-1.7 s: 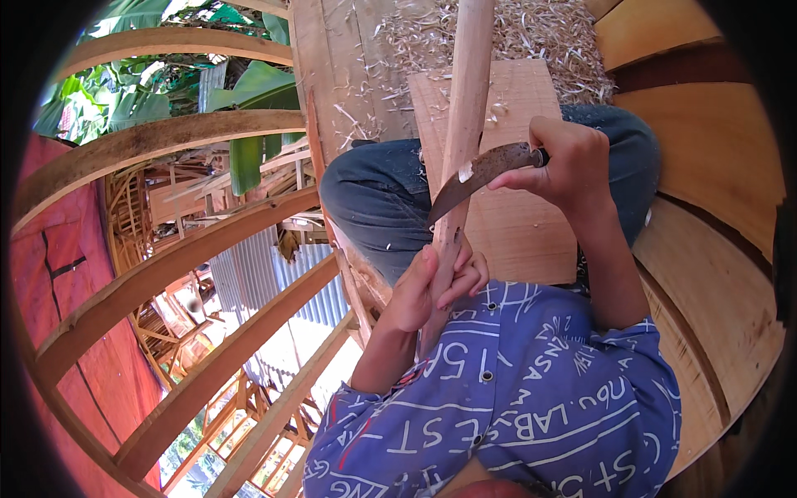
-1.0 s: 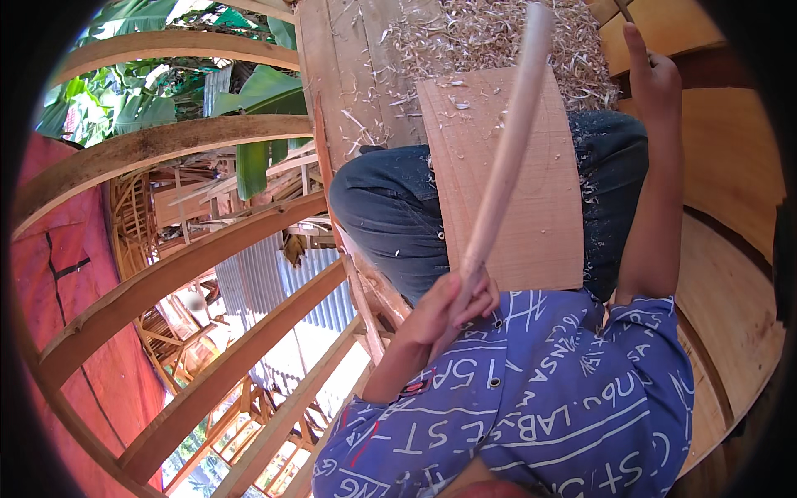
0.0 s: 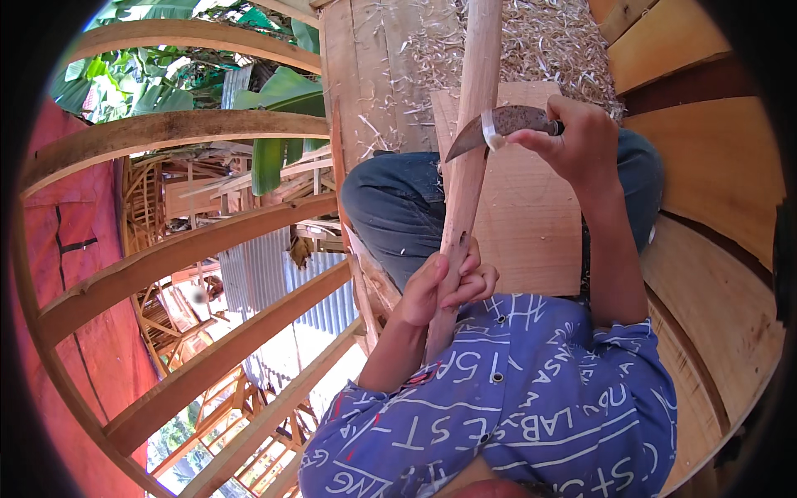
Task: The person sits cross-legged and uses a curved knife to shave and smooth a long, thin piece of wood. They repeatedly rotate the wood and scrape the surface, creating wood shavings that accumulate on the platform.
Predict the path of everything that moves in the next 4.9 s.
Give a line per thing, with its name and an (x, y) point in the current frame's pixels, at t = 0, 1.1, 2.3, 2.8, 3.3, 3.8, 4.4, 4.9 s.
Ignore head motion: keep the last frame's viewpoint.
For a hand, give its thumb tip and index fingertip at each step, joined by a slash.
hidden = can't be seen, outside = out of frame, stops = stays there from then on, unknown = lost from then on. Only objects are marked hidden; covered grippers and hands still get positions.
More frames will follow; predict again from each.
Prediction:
long wooden stick: (466, 184) (463, 157) (498, 169) (537, 219) (493, 181) (469, 194) (461, 180) (454, 178)
curved knife: (508, 122) (510, 171) (515, 186) (631, 51) (520, 178) (616, 30) (499, 131) (496, 137)
left hand: (435, 253)/(463, 275) (475, 230)/(467, 208) (496, 209)/(490, 230) (516, 281)/(509, 296) (486, 238)/(490, 256) (467, 252)/(474, 273) (462, 239)/(469, 254) (448, 230)/(459, 253)
right hand: (503, 143)/(564, 129) (512, 190)/(538, 191) (517, 201)/(556, 202) (626, 74)/(645, 122) (514, 198)/(569, 183) (611, 55)/(625, 101) (496, 151)/(556, 129) (502, 141)/(552, 147)

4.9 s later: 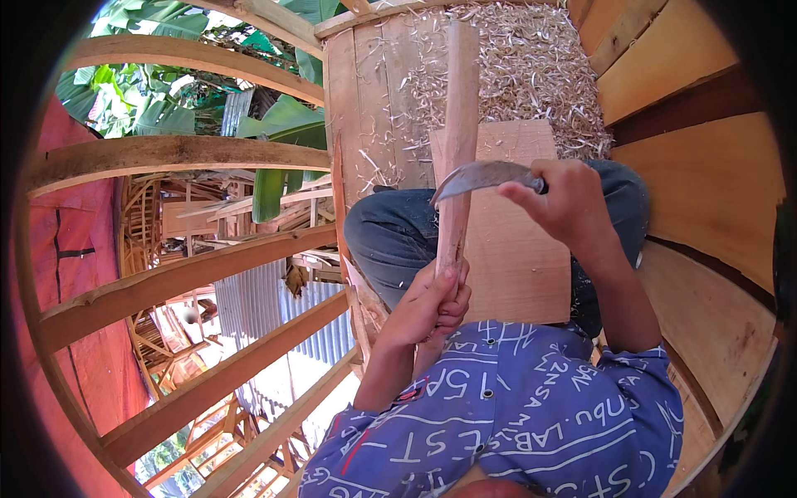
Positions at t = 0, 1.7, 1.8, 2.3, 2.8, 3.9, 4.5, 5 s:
long wooden stick: (455, 214) (472, 215) (466, 210) (448, 209) (446, 204) (498, 233) (465, 216) (458, 210)
curved knife: (494, 174) (519, 126) (512, 111) (496, 128) (471, 85) (574, 1) (489, 92) (497, 105)
left hand: (449, 263)/(458, 284) (463, 280)/(469, 298) (458, 279)/(465, 298) (439, 277)/(454, 297) (442, 266)/(456, 285) (474, 292)/(479, 307) (460, 263)/(469, 283) (452, 266)/(463, 287)
right hand: (500, 179)/(546, 182) (519, 144)/(571, 141) (512, 128)/(566, 129) (501, 128)/(552, 142) (470, 105)/(530, 103) (569, 21)/(598, 65) (490, 105)/(542, 110) (502, 111)/(552, 131)

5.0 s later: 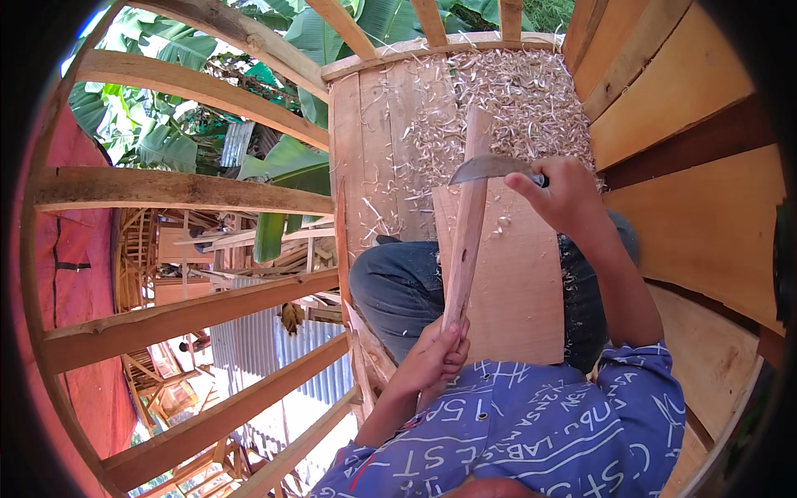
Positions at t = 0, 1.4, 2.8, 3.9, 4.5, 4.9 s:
long wooden stick: (461, 266) (492, 279) (502, 291) (458, 317) (466, 346) (473, 351)
curved knife: (501, 167) (553, 145) (567, 152) (555, 197) (525, 260) (522, 266)
left hand: (455, 319)/(464, 337) (480, 340)/(480, 356) (492, 352)/(489, 363) (436, 343)/(445, 371) (446, 366)/(440, 394) (450, 373)/(444, 400)
right hand: (506, 174)/(549, 189) (563, 160)/(573, 185) (572, 169)/(582, 187) (562, 215)/(572, 233) (533, 270)/(564, 280) (525, 278)/(559, 285)

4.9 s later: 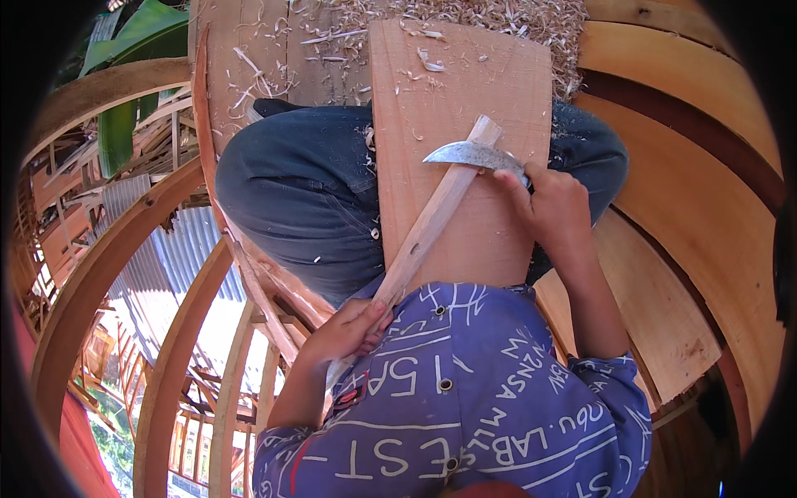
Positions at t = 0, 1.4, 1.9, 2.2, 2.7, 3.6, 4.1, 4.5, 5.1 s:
long wooden stick: (407, 261) (414, 263) (412, 263) (411, 264) (409, 259) (405, 240) (472, 237) (429, 219) (469, 104)
curved knife: (483, 156) (494, 163) (512, 131) (508, 146) (488, 160) (566, 115) (547, 159) (645, 48) (513, 67)
left hand: (383, 297)/(379, 329) (385, 298)/(383, 332) (384, 298)/(386, 332) (383, 300)/(385, 332) (381, 296)/(386, 328) (387, 301)/(400, 311) (441, 303)/(438, 314) (407, 286)/(416, 303) (476, 165)/(447, 170)
right hand: (493, 178)/(528, 190) (520, 176)/(550, 184) (528, 153)/(553, 169) (523, 170)/(547, 177) (503, 183)/(534, 196) (567, 155)/(552, 159) (550, 199)/(569, 176) (643, 79)/(612, 101) (530, 85)/(534, 79)

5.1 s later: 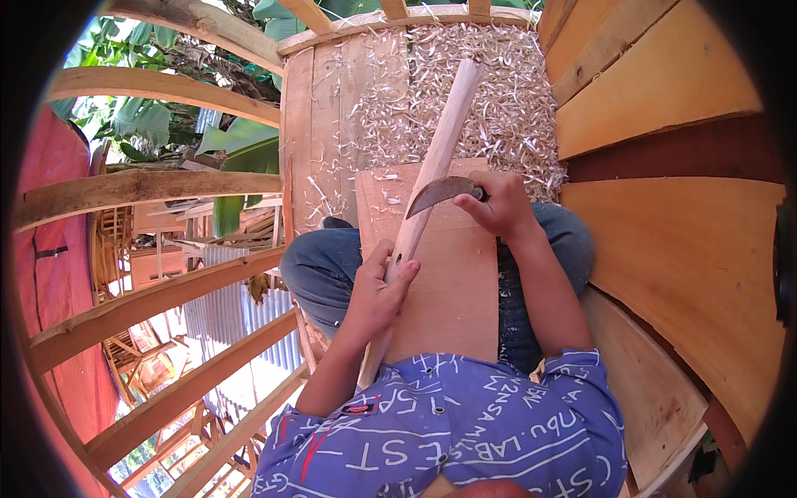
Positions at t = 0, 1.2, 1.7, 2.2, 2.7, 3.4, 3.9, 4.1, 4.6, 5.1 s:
long wooden stick: (413, 222) (381, 234) (408, 238) (422, 243) (419, 252) (437, 259) (435, 259) (442, 260) (450, 269) (461, 271)
curved knife: (448, 188) (436, 200) (452, 172) (472, 150) (498, 129) (536, 129) (473, 226) (493, 219) (525, 199) (533, 207)
left hand: (417, 261)/(405, 267) (381, 278)/(384, 283) (411, 280)/(395, 287) (422, 286)/(404, 291) (412, 298)/(403, 303) (421, 296)/(429, 299) (418, 299)/(426, 302) (426, 301)/(427, 303) (435, 306)/(432, 298) (446, 310)/(433, 301)
right hand: (451, 199)/(479, 191) (440, 209)/(468, 199) (448, 189)/(481, 190) (468, 163)/(496, 180) (490, 149)/(510, 166) (532, 148)/(535, 180) (472, 246)/(512, 260) (490, 235)/(535, 247) (523, 225)/(551, 241) (531, 230)/(556, 249)

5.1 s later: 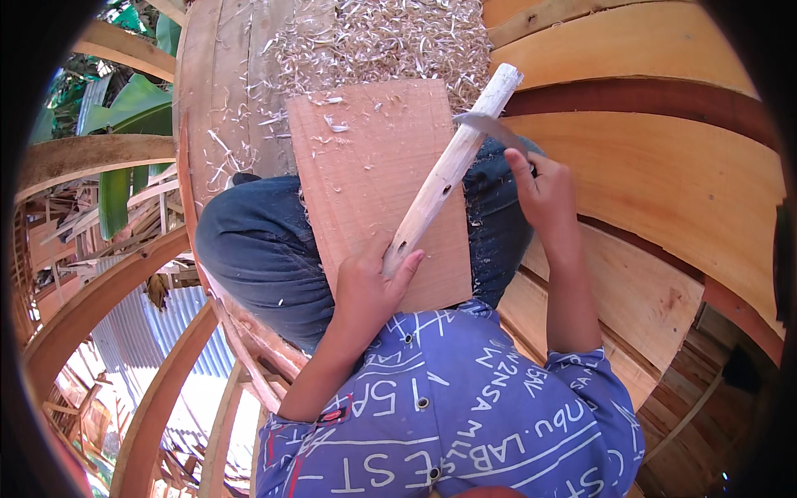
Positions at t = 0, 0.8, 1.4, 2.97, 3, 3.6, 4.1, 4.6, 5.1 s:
long wooden stick: (428, 204) (421, 200) (401, 203) (389, 205) (388, 206) (387, 193) (377, 196) (388, 201) (390, 194)
curved knife: (498, 131) (483, 130) (465, 140) (428, 162) (424, 165) (456, 104) (466, 51) (422, 166) (443, 121)
left hand: (420, 253)/(397, 246) (419, 248)/(395, 248) (394, 253)/(378, 256) (384, 247)/(375, 253) (384, 246)/(375, 252) (383, 244)/(371, 251) (377, 242)/(366, 247) (384, 250)/(369, 253) (387, 247)/(372, 248)
right hand: (505, 152)/(520, 173) (487, 142)/(523, 160) (472, 164)/(493, 186) (433, 178)/(451, 186) (430, 182)/(452, 190) (459, 120)/(501, 138) (475, 68)/(510, 98) (439, 174)/(470, 187) (451, 136)/(487, 151)

